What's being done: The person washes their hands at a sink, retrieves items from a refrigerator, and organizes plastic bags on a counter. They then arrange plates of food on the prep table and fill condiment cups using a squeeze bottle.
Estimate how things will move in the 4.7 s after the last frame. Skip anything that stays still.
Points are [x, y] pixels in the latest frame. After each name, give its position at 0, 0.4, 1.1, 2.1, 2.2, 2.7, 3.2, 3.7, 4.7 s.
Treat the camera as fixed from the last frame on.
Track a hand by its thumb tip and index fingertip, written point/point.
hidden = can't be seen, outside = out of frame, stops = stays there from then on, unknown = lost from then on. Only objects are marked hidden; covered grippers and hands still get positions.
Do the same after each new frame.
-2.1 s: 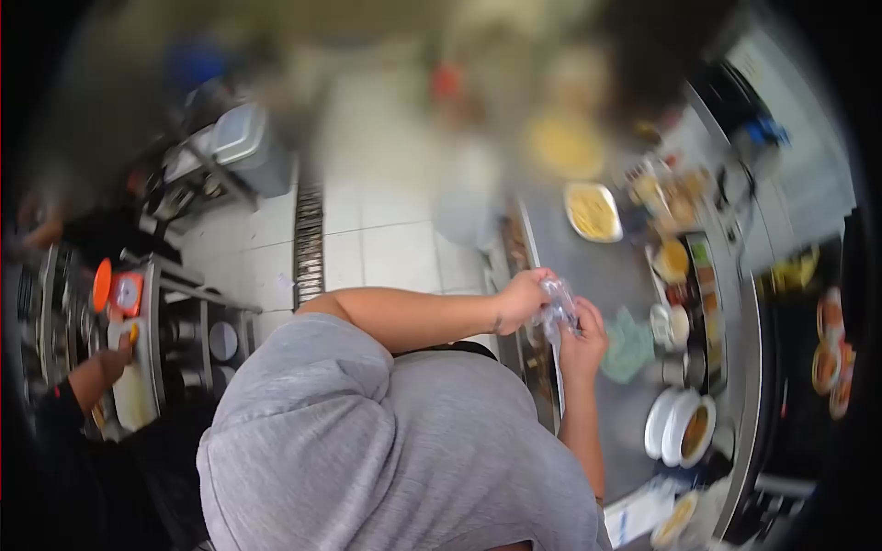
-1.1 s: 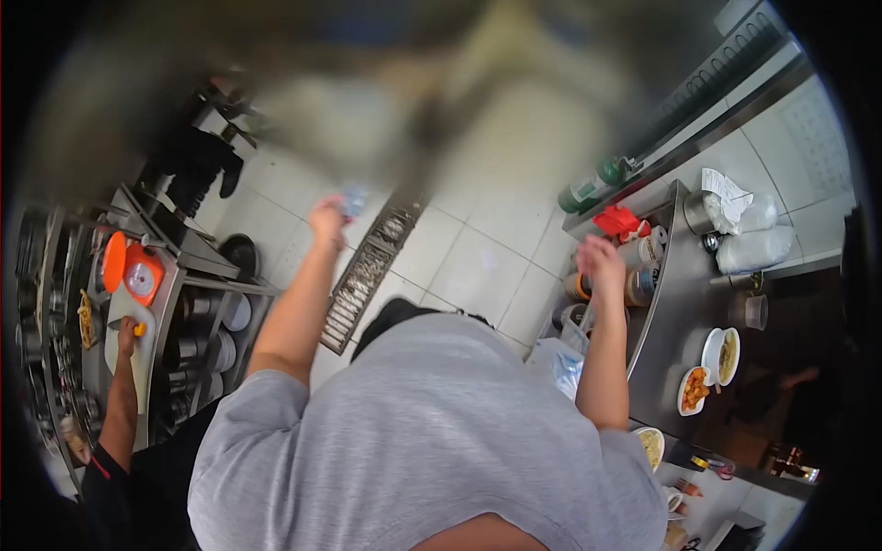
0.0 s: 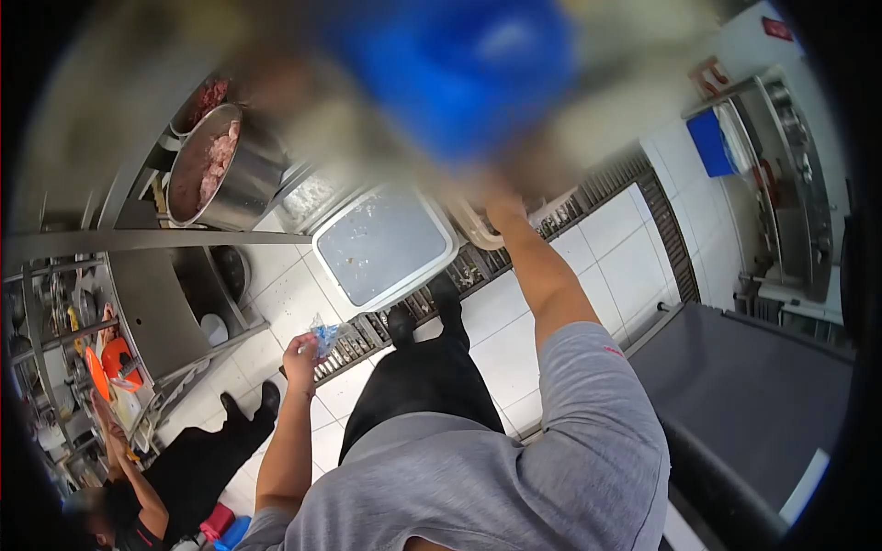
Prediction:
crumpled clear and blue plastic wrapper: [324, 336] [390, 257] [352, 261] hidden hidden hidden hidden hidden hidden
grey swing bin lid: [382, 244] [382, 244] [382, 244] [362, 250] [359, 255] [361, 258] [355, 255] [350, 250] [354, 240]
clear plastic packaging: hidden [505, 206] hidden hidden hidden [405, 210] [423, 207] [412, 216] hidden
left hand: [314, 340]/[314, 337] [379, 269]/[380, 262] [348, 268]/[345, 263] [411, 249]/[408, 232] [411, 255]/[407, 240] [430, 251]/[433, 228] [414, 237]/[409, 214] [393, 235]/[390, 216] [394, 283]/[397, 261]
right hand: [491, 204]/[484, 183] [434, 248]/[421, 231] [467, 185]/[469, 183] [420, 250]/[418, 242] [432, 234]/[429, 214] [462, 172]/[465, 167] [454, 176]/[447, 168] [423, 203]/[423, 195] [443, 223]/[451, 211]

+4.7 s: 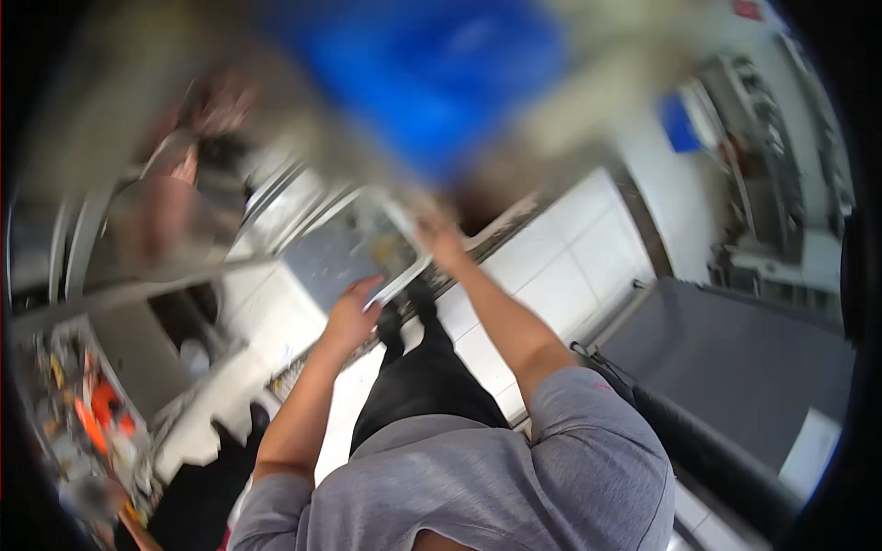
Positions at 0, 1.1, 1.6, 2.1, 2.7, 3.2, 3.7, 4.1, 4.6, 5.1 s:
left hand: [377, 304]/[377, 280] [652, 168]/[644, 156] [773, 176]/[772, 177] [680, 122]/[675, 122] [772, 136]/[771, 125] [781, 175]/[782, 170] [786, 173]/[785, 173] [792, 176]/[790, 175] [784, 177]/[783, 177] [770, 139]/[768, 130]
right hand: [417, 233]/[424, 218] [707, 260]/[706, 257] [698, 327]/[696, 330] [767, 217]/[764, 218] [787, 205]/[785, 204] [790, 186]/[794, 186] [798, 175]/[795, 172] [797, 177]/[794, 174] [788, 174]/[786, 173] [786, 180]/[784, 179]

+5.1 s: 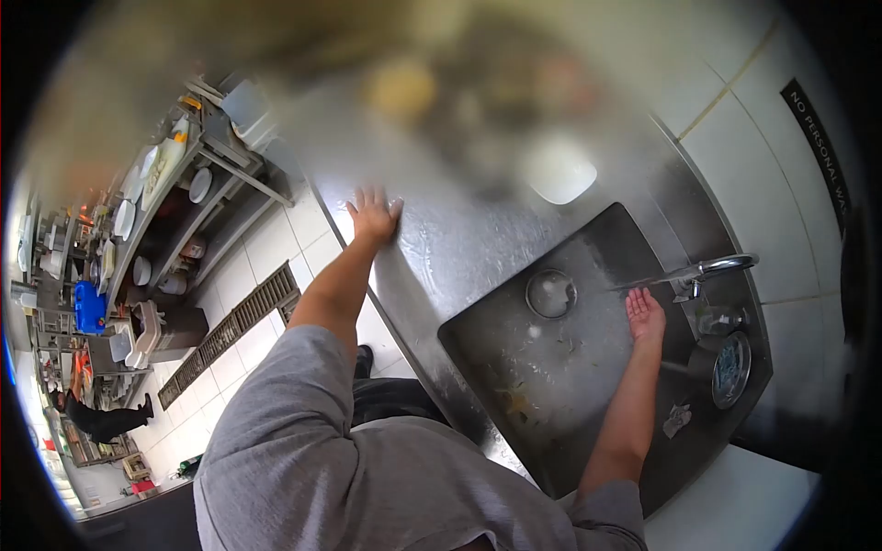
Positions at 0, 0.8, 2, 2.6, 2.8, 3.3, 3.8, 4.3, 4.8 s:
left hand: [403, 204]/[383, 184] [620, 309]/[618, 308] unknown
right hand: [648, 292]/[643, 287] [678, 298]/[682, 293] [279, 231]/[278, 215] [274, 214]/[270, 207] [221, 184]/[217, 178] [165, 269]/[167, 268] [193, 425]/[196, 434] outside outside

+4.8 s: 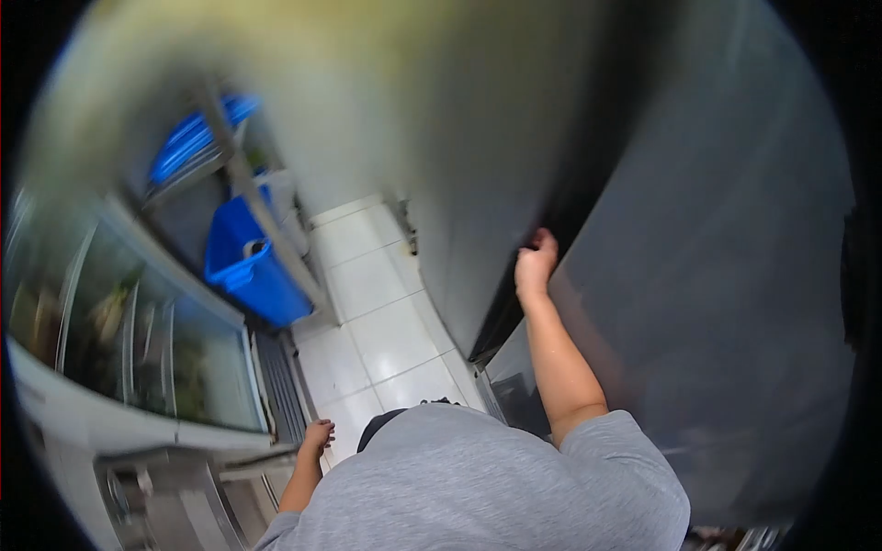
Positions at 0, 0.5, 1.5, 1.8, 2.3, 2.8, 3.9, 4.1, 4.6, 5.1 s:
dark grey refrigerator door: [482, 220] [338, 167] [340, 63] stops
left hand: [337, 422]/[335, 418] [307, 265]/[319, 272] [446, 126]/[453, 126] [514, 94]/[521, 88] [530, 91]/[540, 88] [516, 72]/[537, 70] [497, 60]/[491, 58] [497, 59]/[489, 56] [499, 59]/[495, 56] [498, 59]/[504, 61]
right hand: [527, 250]/[534, 232] [425, 262]/[417, 245] [567, 101]/[594, 98] [574, 105]/[582, 111] [584, 102]/[584, 104] [555, 111]/[563, 107] [552, 84]/[556, 84] [551, 89]/[555, 87] [548, 91]/[552, 88] [541, 95]/[538, 83]

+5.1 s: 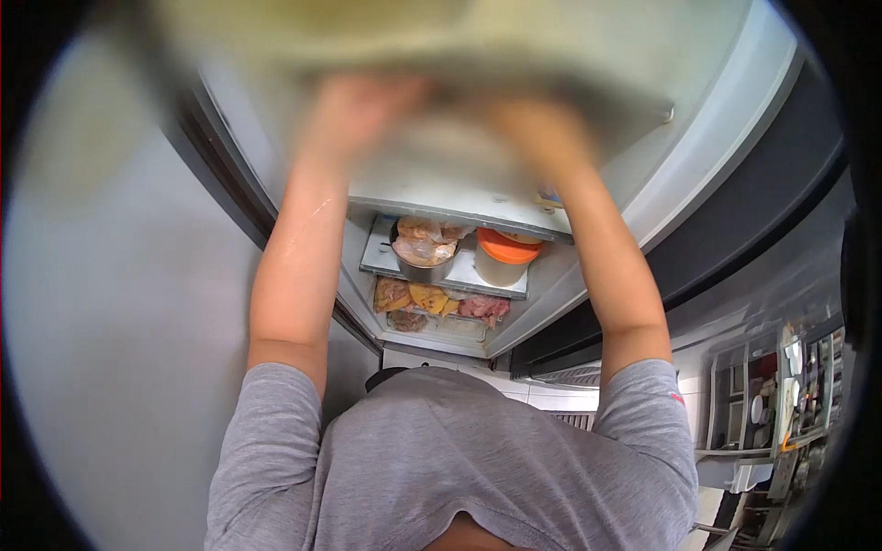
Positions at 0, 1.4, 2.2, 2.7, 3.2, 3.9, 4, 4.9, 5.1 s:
white paper tissue: hidden hidden [654, 515] [730, 453] [759, 464] [787, 400] [783, 409] [790, 347] [786, 336]
left hand: [378, 89]/[388, 86] [459, 416]/[454, 415] [535, 450]/[528, 447] [682, 427]/[676, 421] [761, 467]/[762, 463] [781, 387]/[778, 392] [786, 402]/[784, 405] [780, 334]/[774, 350] [788, 331]/[788, 344]
right hand: [507, 126]/[486, 105] outside [649, 519]/[655, 513] [726, 463]/[734, 451] [754, 464]/[755, 466] [785, 398]/[786, 396] [783, 407]/[788, 405] [790, 349]/[790, 344] [785, 338]/[788, 335]

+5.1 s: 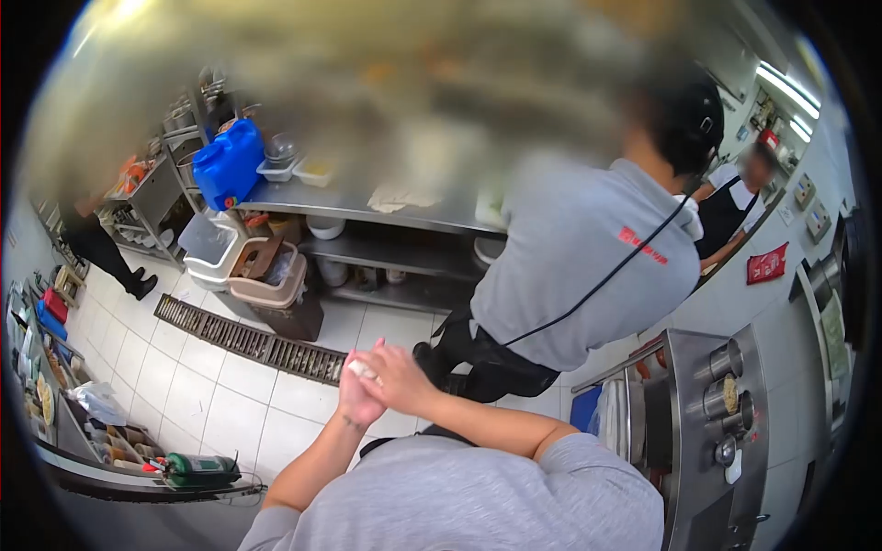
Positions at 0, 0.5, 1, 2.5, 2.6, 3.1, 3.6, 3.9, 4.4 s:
white paper tissue: [362, 369] [344, 274] [331, 241] hidden hidden hidden hidden hidden hidden
left hand: [354, 349]/[388, 342] [329, 268]/[351, 263] [288, 242]/[300, 260] [207, 384]/[207, 391] [191, 391]/[190, 399] [174, 409]/[181, 417] [170, 437]/[177, 445] [144, 434]/[152, 437] [56, 371]/[60, 372]
right hand: [365, 384]/[360, 360] [339, 281]/[340, 261] [328, 230]/[325, 233] [254, 251]/[254, 249] [255, 286]/[259, 284] [221, 303]/[227, 302] [127, 310]/[128, 311] [108, 339]/[110, 341] [107, 311]/[108, 310]

